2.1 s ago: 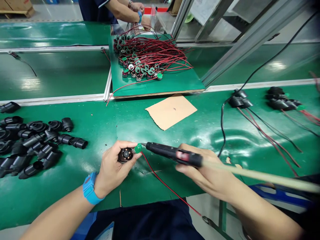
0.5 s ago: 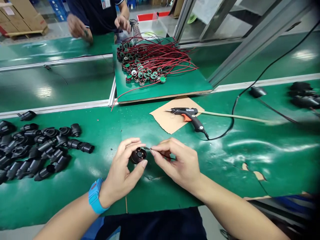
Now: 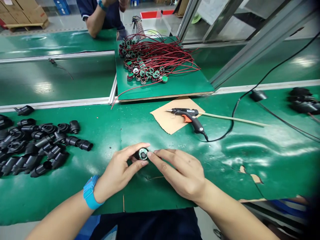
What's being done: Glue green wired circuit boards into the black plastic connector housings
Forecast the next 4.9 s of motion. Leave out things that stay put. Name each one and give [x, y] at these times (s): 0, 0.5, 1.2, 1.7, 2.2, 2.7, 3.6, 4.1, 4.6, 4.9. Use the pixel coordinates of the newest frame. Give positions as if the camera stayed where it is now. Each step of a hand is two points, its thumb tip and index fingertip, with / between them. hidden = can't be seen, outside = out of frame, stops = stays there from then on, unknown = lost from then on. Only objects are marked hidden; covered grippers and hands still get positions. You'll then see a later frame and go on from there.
black housing with green wired board: [142, 155] [138, 153] [132, 156] [275, 110] [260, 105] stops
black plastic connector housing: [86, 145] [86, 145] [86, 145] [86, 145] [86, 144] [105, 141] [135, 155] [127, 162] [138, 160] [138, 162]
green circuit board with red wire: [165, 79] [165, 79] [165, 79] [165, 79] [165, 79] [170, 89] [162, 146] [155, 150] [168, 147] [155, 156]
left hand: [146, 161]/[149, 145] [140, 154]/[145, 145] [143, 165]/[135, 136] [138, 154]/[138, 135] [78, 148]/[86, 137] [101, 144]/[104, 136] [144, 156]/[145, 157] [145, 165]/[138, 156] [148, 171]/[146, 153] [150, 169]/[150, 164]
right hand: [160, 162]/[149, 157] [153, 157]/[147, 148] [148, 172]/[140, 159] [301, 106]/[299, 109] [171, 85]/[173, 81] [163, 84]/[165, 82] [169, 146]/[164, 146] [143, 160]/[141, 153] [154, 152]/[156, 155] [151, 159]/[153, 161]

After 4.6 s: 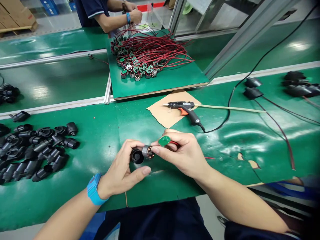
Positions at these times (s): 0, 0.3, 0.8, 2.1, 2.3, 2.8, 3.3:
black plastic connector housing: [137, 156] [137, 158] [140, 155] [143, 156] [144, 156] [142, 154] [148, 154]
green circuit board with red wire: [164, 141] [153, 150] [176, 137] [155, 144] [153, 146] [145, 144] [148, 147]
left hand: [147, 166]/[144, 148] [148, 164]/[148, 159] [145, 161]/[148, 150] [147, 163]/[152, 147] [147, 164]/[152, 149] [145, 156]/[148, 146] [143, 158]/[150, 149]
right hand: [151, 147]/[154, 149] [149, 153]/[151, 155] [159, 141]/[168, 148] [155, 145]/[151, 143] [154, 149]/[148, 146] [148, 153]/[143, 144] [145, 158]/[144, 142]

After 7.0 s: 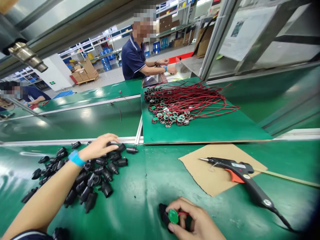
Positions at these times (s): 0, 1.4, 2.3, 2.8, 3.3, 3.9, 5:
black hot glue gun: [235, 171] [235, 171] [231, 170] [245, 193] [225, 212] [213, 200] [227, 170]
black plastic connector housing: [166, 215] [174, 230] [162, 227] [159, 223] [161, 225] [162, 230] [160, 228]
green circuit board with red wire: [173, 216] [187, 220] [176, 222] [171, 216] [172, 218] [174, 222] [173, 221]
left hand: [115, 146]/[117, 143] outside/[177, 224] [176, 231]/[172, 216] [172, 225]/[169, 212] [173, 228]/[169, 214] stops
right hand: [170, 224]/[167, 217] [196, 236]/[188, 226] [234, 178]/[251, 187] [223, 200]/[241, 191] [219, 210]/[224, 212] [213, 206]/[220, 206] [190, 231]/[180, 216]

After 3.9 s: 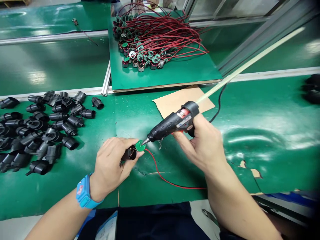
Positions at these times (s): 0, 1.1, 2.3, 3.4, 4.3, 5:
black hot glue gun: [174, 123] [185, 104] stops
black plastic connector housing: [130, 153] [127, 153] [138, 143] [135, 146] outside hidden
green circuit board with red wire: [140, 145] [139, 145] [140, 142] [135, 147] outside hidden
black plastic connector housing: [70, 143] [70, 143] [70, 143] [70, 143] [99, 121] [121, 135]
left hand: [139, 151]/[138, 142] [138, 150]/[137, 141] [140, 149]/[142, 138] [141, 149]/[137, 129] [109, 126]/[101, 120] [126, 135]/[125, 132]
right hand: [174, 127]/[179, 125] [153, 146]/[145, 140] [152, 155]/[143, 149] [144, 155]/[140, 143] [303, 107]/[314, 100] [167, 57]/[164, 58]

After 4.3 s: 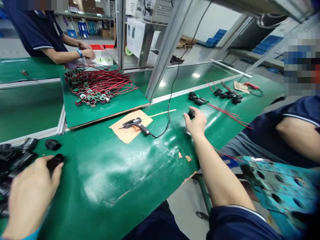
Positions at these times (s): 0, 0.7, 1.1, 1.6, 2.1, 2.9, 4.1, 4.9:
black plastic connector housing: [56, 162] [74, 169] [76, 169] [69, 171] [69, 171] [63, 175] [96, 177] [98, 176]
green circuit board with red wire: hidden hidden hidden hidden [93, 112] [83, 114] [102, 168] [102, 170]
green ring board with red wire: hidden hidden hidden [102, 115] [104, 123] stops
left hand: [67, 163]/[58, 160] [84, 167]/[83, 164] [86, 168]/[86, 165] [84, 166]/[83, 165] [84, 167]/[83, 165] [82, 168]/[80, 165] [103, 178]/[103, 167] [108, 181]/[107, 168]
right hand: [185, 113]/[188, 109] [111, 96]/[110, 96] [111, 104]/[108, 102] [98, 107]/[99, 107] [94, 111]/[93, 109] [83, 114]/[82, 112] [101, 168]/[99, 169] [103, 171]/[97, 171]

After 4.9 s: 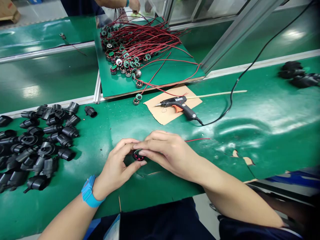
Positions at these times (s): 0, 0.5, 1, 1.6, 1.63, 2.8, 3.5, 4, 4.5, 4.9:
black hot glue gun: [177, 104] [177, 104] [177, 104] [177, 104] [177, 104] [172, 113] [156, 123] [154, 128] [181, 107] [176, 109]
black plastic connector housing: [138, 155] [139, 150] [136, 151] [132, 156] [130, 156] [119, 154] [120, 156] [119, 154] [119, 156] [121, 157]
green circuit board with red wire: [142, 149] [148, 142] [144, 142] [140, 146] [140, 148] [131, 147] stops
left hand: [144, 160]/[143, 147] [142, 155]/[144, 144] [138, 155]/[142, 142] [137, 154]/[137, 141] [137, 154]/[136, 141] [134, 152]/[126, 145] [135, 155]/[127, 149] [133, 152]/[126, 147] stops
right hand: [143, 151]/[136, 149] [152, 148]/[137, 139] [139, 155]/[134, 137] [131, 158]/[128, 141] [131, 158]/[127, 141] [165, 123]/[177, 116] [161, 129]/[165, 127] [165, 127]/[164, 121] [180, 114]/[188, 108] [134, 154]/[134, 151]

